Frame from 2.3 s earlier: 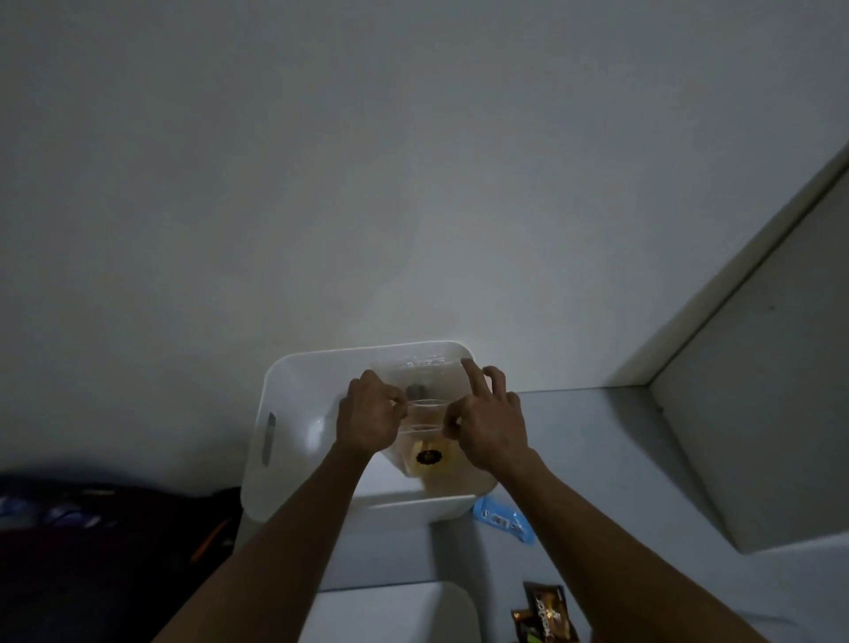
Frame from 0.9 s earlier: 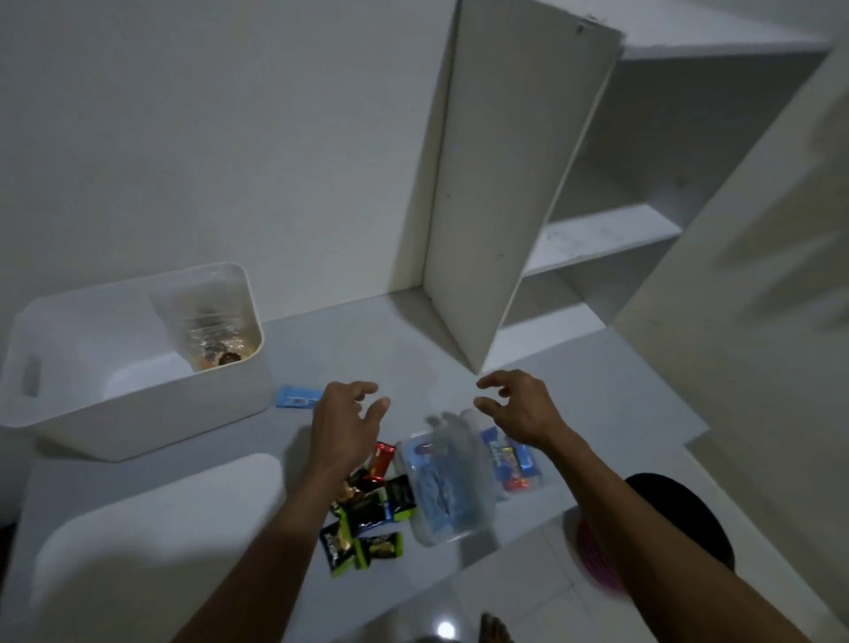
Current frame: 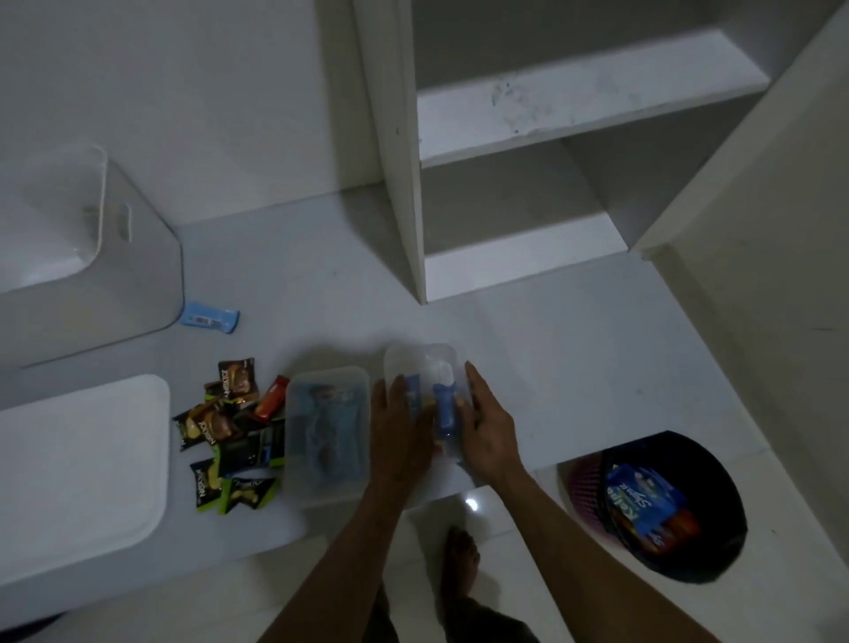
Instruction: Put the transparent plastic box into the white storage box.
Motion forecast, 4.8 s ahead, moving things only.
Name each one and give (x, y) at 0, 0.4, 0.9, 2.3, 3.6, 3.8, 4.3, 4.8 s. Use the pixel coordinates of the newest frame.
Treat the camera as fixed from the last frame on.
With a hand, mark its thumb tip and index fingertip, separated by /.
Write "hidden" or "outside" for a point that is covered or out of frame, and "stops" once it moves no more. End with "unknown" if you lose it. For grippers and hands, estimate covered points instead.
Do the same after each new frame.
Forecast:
clear plastic box with blue and orange snacks: (424, 395) (418, 393) (321, 426) outside outside (3, 265) stops
left hand: (434, 403)/(403, 378) (428, 400)/(389, 364) (318, 445)/(293, 409) outside outside outside outside outside
right hand: (462, 395)/(472, 367) (448, 397)/(467, 357) (333, 438)/(359, 394) outside outside/(22, 233) outside/(30, 232) outside/(22, 245) outside

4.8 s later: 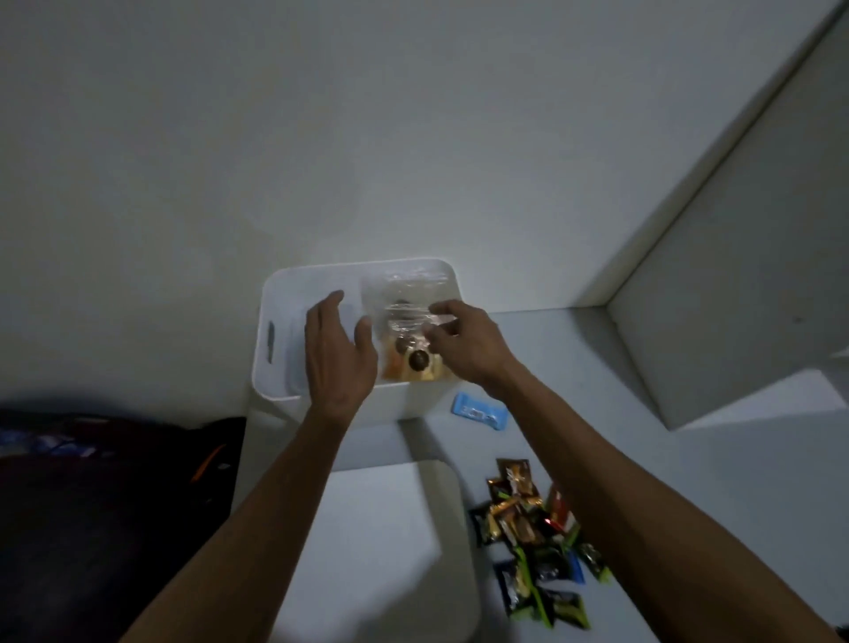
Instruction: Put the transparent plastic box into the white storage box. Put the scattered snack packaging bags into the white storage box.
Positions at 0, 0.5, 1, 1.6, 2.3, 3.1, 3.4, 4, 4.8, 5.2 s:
handful of black and green snack packets: (517, 581) (517, 581) (534, 552) (529, 529) (534, 527) (525, 500) (490, 457) (372, 298) (401, 349) (414, 370)
handful of red, black and green snack packets: (562, 528) (562, 528) (579, 488) (563, 484) (579, 471) (576, 490) (576, 442) (428, 313) (428, 350) (428, 367)
left hand: (362, 320)/(340, 295) (554, 535)/(535, 508) (525, 506)/(503, 479) (527, 486)/(507, 471) (556, 506)/(525, 498) (562, 499)/(543, 492) (533, 455)/(515, 456) (396, 283)/(379, 289) (466, 348)/(465, 347) (516, 423)/(503, 409)
right hand: (426, 326)/(429, 309) (591, 539)/(594, 492) (569, 510)/(566, 477) (555, 488)/(559, 466) (581, 476)/(582, 453) (588, 490)/(586, 481) (592, 446)/(590, 431) (425, 309)/(432, 309) (556, 360)/(562, 341) (531, 470)/(543, 441)

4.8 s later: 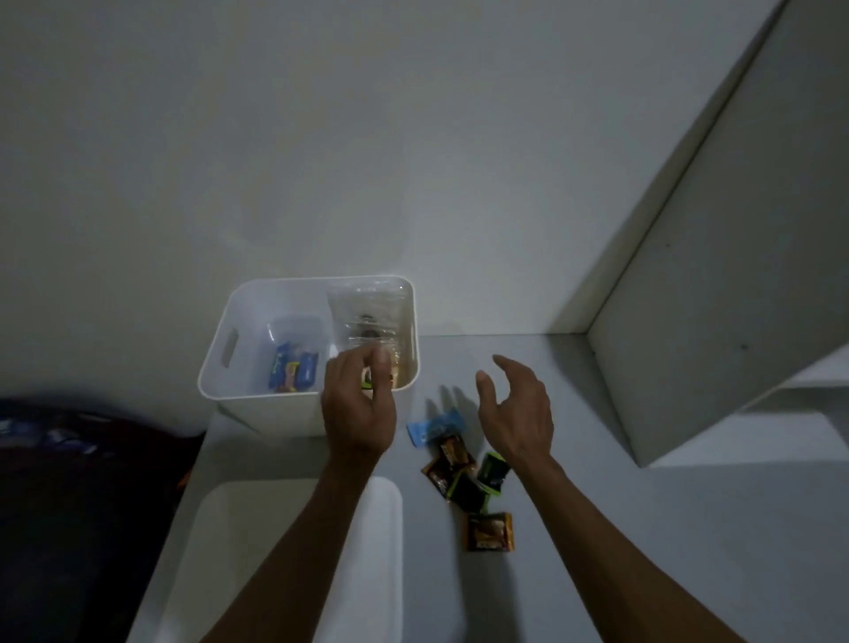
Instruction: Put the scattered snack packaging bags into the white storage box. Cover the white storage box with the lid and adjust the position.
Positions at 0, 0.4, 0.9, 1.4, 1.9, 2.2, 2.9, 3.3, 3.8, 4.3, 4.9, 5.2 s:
handful of black and green snack packets: (351, 360) (365, 383) (365, 383) hidden hidden hidden hidden hidden hidden hidden hidden hidden
handful of red, black and green snack packets: (380, 363) (380, 381) (380, 381) (380, 381) (380, 381) (380, 381) (380, 381) (380, 381) hidden hidden hidden hidden
handful of light blue and brown snack packets: (440, 440) (445, 435) (446, 434) (448, 446) (453, 451) (452, 466) (318, 333) (347, 335) (348, 348) (348, 360) stops
handful of black, green and brown snack packets: (482, 491) (477, 482) (514, 465) (502, 461) (497, 468) (510, 488) (399, 324) (385, 324) (367, 370) (367, 370) hidden hidden
left hand: (374, 354)/(381, 354) (454, 441)/(448, 428) (465, 452)/(460, 433) (473, 456)/(457, 446) (478, 457)/(461, 447) (486, 467)/(465, 457) (329, 306)/(310, 305) (337, 304)/(336, 315) (311, 299)/(309, 294) (263, 532)/(241, 501) (211, 584)/(179, 555) (212, 579)/(184, 548)
right hand: (485, 376)/(498, 358) (472, 493)/(490, 464) (510, 478)/(518, 457) (499, 460)/(514, 449) (496, 464)/(504, 448) (508, 481)/(516, 462) (382, 310)/(397, 290) (364, 309)/(381, 292) (361, 311)/(379, 295) (361, 498)/(384, 456) (353, 578)/(395, 546) (351, 574)/(388, 546)

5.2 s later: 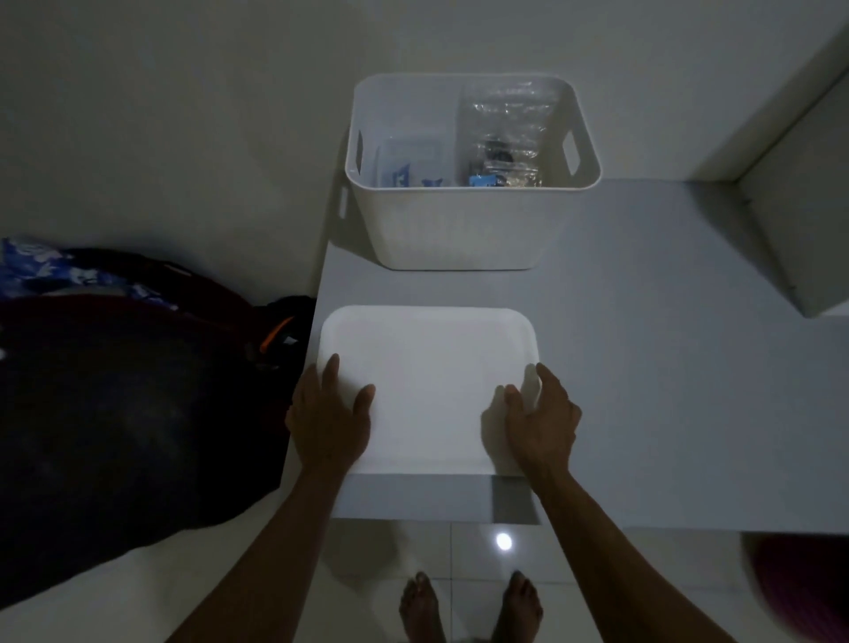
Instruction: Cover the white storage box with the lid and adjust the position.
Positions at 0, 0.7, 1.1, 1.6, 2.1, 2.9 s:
white storage box lid: (428, 390) (451, 375) (500, 258) (497, 143) (471, 127) (472, 127)
left hand: (368, 384)/(330, 359) (394, 382)/(329, 346) (426, 260)/(323, 206) (455, 135)/(366, 108) (440, 119)/(370, 104) (435, 115)/(374, 104)
right hand: (513, 387)/(543, 367) (539, 392)/(598, 349) (646, 280)/(717, 227) (597, 136)/(645, 117) (545, 124)/(580, 111) (556, 115)/(576, 110)

